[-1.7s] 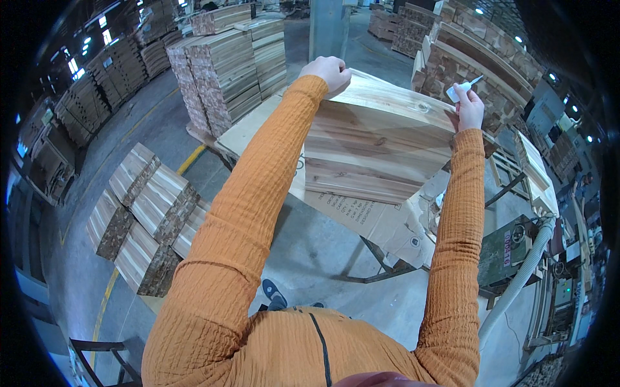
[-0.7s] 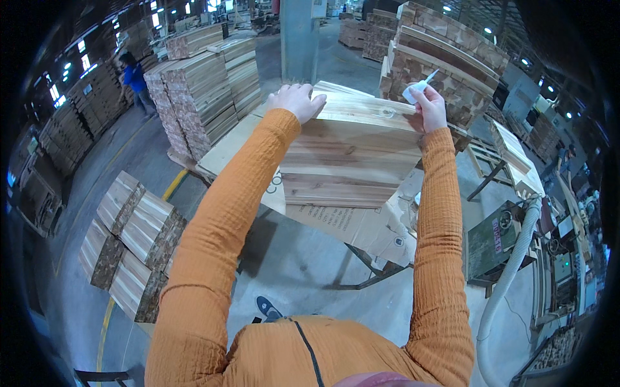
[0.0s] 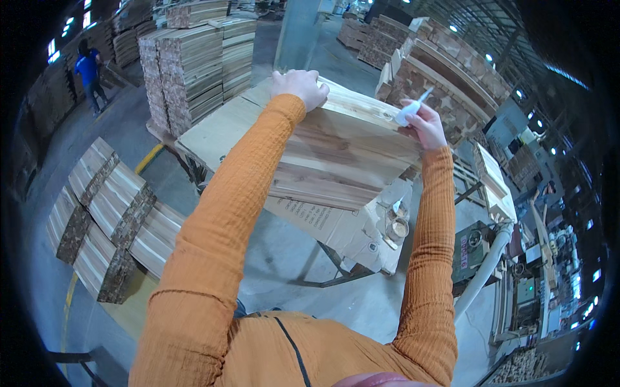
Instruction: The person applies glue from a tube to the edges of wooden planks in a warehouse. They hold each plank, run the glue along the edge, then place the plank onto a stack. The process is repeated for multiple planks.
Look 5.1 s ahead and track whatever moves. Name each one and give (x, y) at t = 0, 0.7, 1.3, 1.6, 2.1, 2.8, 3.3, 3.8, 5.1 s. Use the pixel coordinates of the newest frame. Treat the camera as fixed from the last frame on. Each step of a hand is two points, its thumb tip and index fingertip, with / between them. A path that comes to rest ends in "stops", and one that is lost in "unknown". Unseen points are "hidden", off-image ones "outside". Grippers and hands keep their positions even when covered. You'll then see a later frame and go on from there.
small white glue bottle: (409, 113) (401, 106) (398, 103) stops
right hand: (404, 114)/(399, 102) (398, 106)/(396, 96) (394, 107)/(394, 101) (392, 111)/(390, 105) stops

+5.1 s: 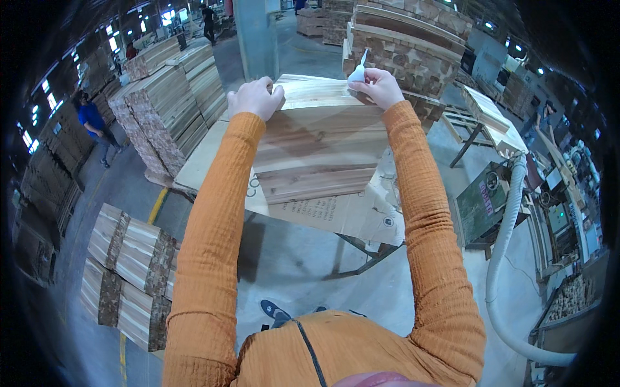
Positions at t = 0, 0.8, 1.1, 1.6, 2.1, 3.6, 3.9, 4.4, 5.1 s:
small white glue bottle: (356, 77) (364, 71) (362, 72) (355, 80) (363, 76) (429, 208) (408, 216) (411, 221) (404, 219)
right hand: (351, 85)/(354, 80) (357, 78)/(364, 75) (355, 77)/(355, 72) (349, 87)/(350, 83) (355, 83)/(358, 80) (421, 201)/(421, 201) (406, 216)/(411, 215) (410, 220)/(417, 214) (363, 88)/(348, 90)

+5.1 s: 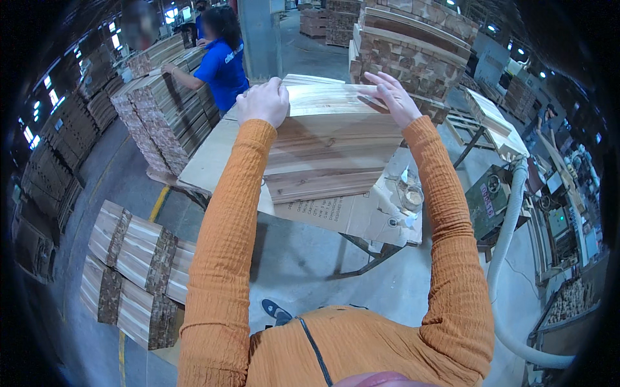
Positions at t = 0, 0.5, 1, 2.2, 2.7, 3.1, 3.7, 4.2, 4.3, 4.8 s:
left hand: (280, 87)/(276, 86) (286, 91)/(278, 93) (288, 93)/(278, 88) stops
right hand: (372, 91)/(356, 93) (372, 92)/(359, 91) (370, 93)/(359, 89) (376, 64)/(377, 69) (374, 69)/(377, 69) (381, 61)/(377, 65) (381, 63)/(382, 64) (376, 59)/(378, 69) stops

